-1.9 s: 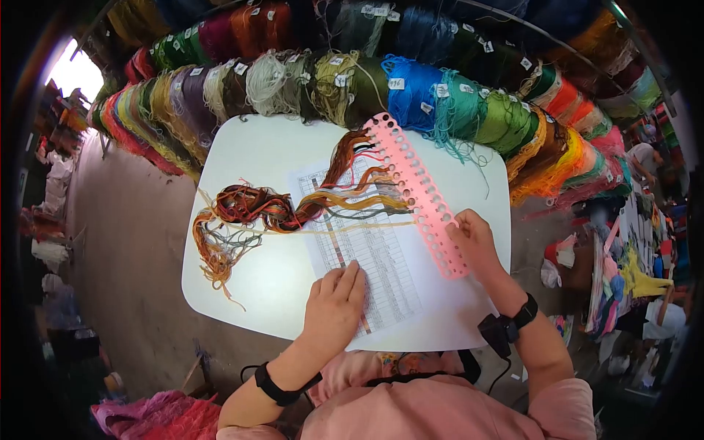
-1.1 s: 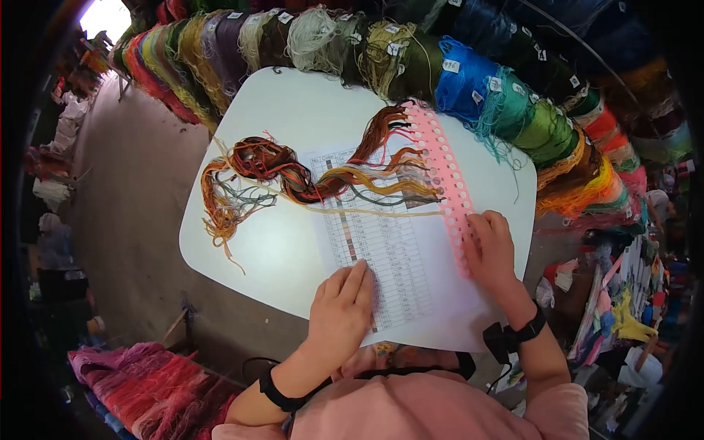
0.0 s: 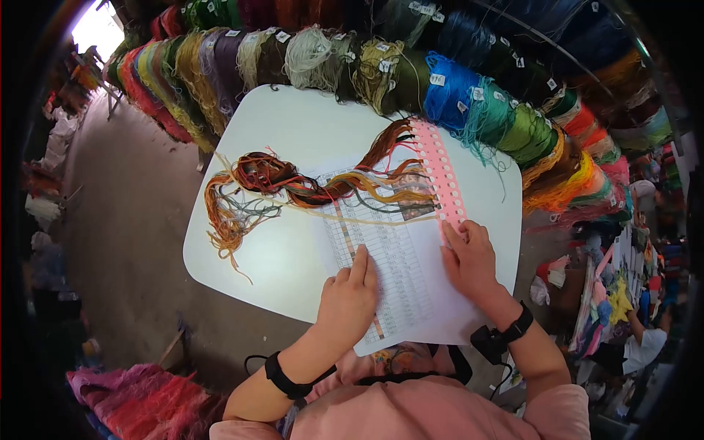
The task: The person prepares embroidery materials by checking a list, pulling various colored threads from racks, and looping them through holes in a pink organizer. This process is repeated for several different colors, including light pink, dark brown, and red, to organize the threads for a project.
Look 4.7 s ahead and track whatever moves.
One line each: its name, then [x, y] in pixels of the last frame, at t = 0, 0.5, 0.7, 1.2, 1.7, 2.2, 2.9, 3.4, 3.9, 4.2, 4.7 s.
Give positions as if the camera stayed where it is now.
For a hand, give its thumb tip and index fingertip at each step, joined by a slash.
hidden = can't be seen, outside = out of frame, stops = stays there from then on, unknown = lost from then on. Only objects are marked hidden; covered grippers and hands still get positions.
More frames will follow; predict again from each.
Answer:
pink thread organizer: [443, 189] [444, 192] [448, 203] stops
left hand: [363, 292]/[363, 260] [367, 292]/[368, 261] [369, 294]/[371, 272] [482, 215]/[465, 202] unknown
right hand: [448, 250]/[448, 226] [459, 258]/[459, 236] [503, 267]/[507, 248] [614, 254]/[613, 246] [685, 165]/[684, 158] unknown

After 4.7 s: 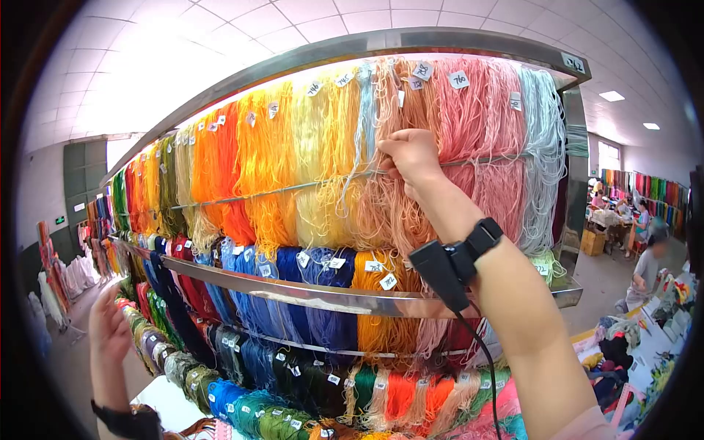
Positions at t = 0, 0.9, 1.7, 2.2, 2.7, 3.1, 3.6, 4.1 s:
bunch of light pink threads: [130, 319] [332, 234] [284, 227] hidden hidden hidden hidden hidden
left hand: [106, 293]/[110, 291] [345, 156]/[353, 165] [253, 213]/[262, 225] unknown
right hand: [376, 143]/[379, 147] [401, 151]/[403, 154] [414, 193]/[401, 178] [225, 418]/[210, 405] unknown

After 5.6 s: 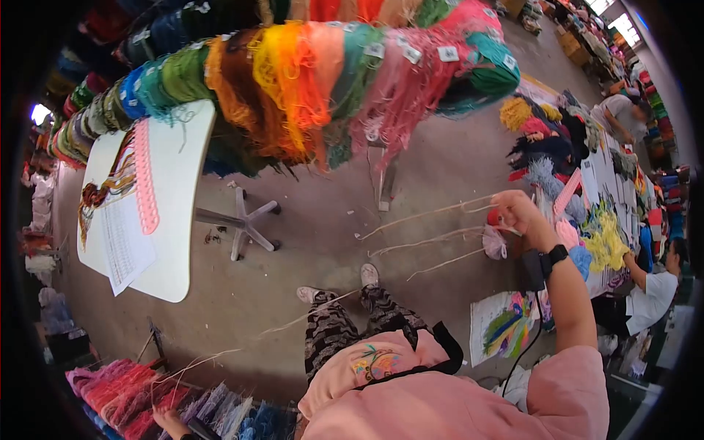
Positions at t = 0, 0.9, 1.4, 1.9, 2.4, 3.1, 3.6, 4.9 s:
bunch of light pink threads: [445, 220] [396, 265] [364, 293] [403, 290] [399, 254] [290, 258] [294, 187] [281, 353]
left hand: [157, 404]/[161, 408] [372, 285]/[394, 287] [340, 294]/[355, 295] [334, 288]/[344, 290] [283, 251]/[297, 250] [241, 277]/[253, 281] [275, 252]/[281, 250] [262, 350]/[296, 331]
right hand: [497, 198]/[494, 200] [431, 272]/[414, 263] [381, 307]/[365, 296] [468, 296]/[453, 288] [458, 255]/[456, 264] [330, 178]/[317, 195] [138, 146]/[115, 198] [294, 354]/[291, 357]

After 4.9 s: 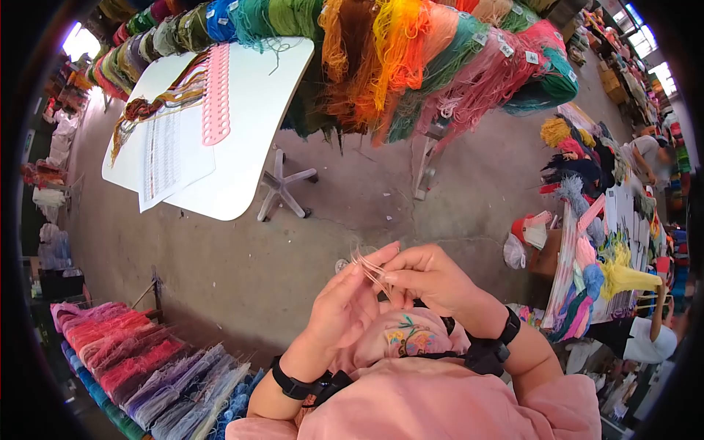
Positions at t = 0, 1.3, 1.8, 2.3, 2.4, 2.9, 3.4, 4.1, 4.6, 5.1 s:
bunch of light pink threads: [374, 272] hidden hidden hidden hidden [525, 117] [278, 388] hidden [102, 397] [93, 380]
single light pink thread: hidden hidden hidden hidden hidden [370, 29] [254, 394] [104, 319] hidden hidden

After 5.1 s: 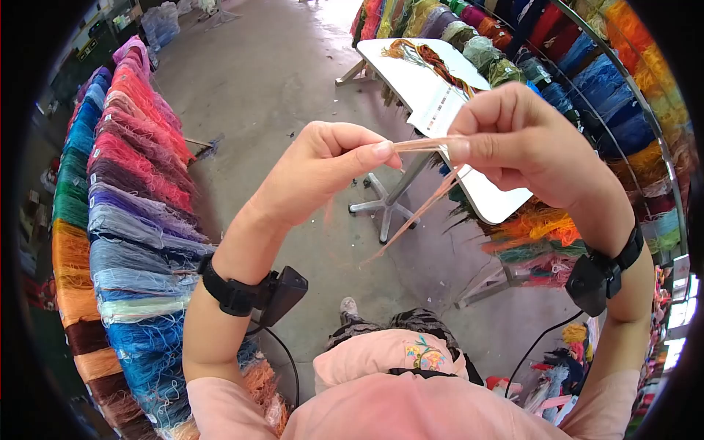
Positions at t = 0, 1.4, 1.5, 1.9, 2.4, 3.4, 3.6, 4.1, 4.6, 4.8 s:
pink thread organizer: hidden [508, 127] [508, 123] [511, 117] [513, 119] [504, 116] [504, 119] [502, 116] [502, 115] [502, 109]
bunch of light pink threads: [429, 148] [533, 143] [533, 141] [532, 140] [527, 146] [461, 119] [400, 109] [435, 84] stops
left hand: [390, 144]/[395, 165] [503, 131]/[502, 137] [504, 129]/[505, 135] [509, 127]/[510, 133] [502, 118]/[504, 121] [448, 75]/[443, 82] [351, 19]/[352, 23] [439, 108]/[448, 102] stops
right hand: [452, 145]/[457, 157] [509, 138]/[512, 132] [506, 139]/[513, 129] [513, 134]/[517, 124] [512, 136]/[517, 129] [500, 138]/[505, 127] [498, 138]/[503, 128] [498, 147]/[501, 133] [497, 146]/[501, 132] [496, 139]/[498, 124]

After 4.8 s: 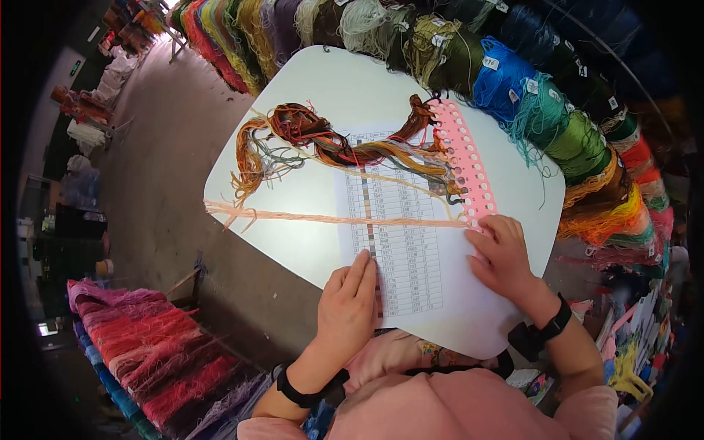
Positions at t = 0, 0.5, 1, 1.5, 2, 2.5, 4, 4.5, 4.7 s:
pink thread organizer: [468, 176] [467, 159] [473, 176] [471, 174] [474, 180] [476, 180] [472, 172] hidden hidden
bunch of light pink threads: [330, 219] [342, 197] [360, 193] [360, 193] [360, 193] [360, 193] [360, 193] hidden hidden
left hand: [368, 293]/[370, 260] [371, 276]/[378, 238] [371, 281]/[383, 234] [371, 276]/[381, 236] [372, 275]/[382, 236] [371, 274]/[383, 235] [370, 284]/[379, 243] unknown
right hand: [474, 260]/[472, 234] [454, 204]/[444, 186] [488, 259]/[488, 239] [488, 260]/[486, 238] [488, 262]/[487, 239] [488, 261]/[487, 238] [485, 262]/[480, 242] unknown

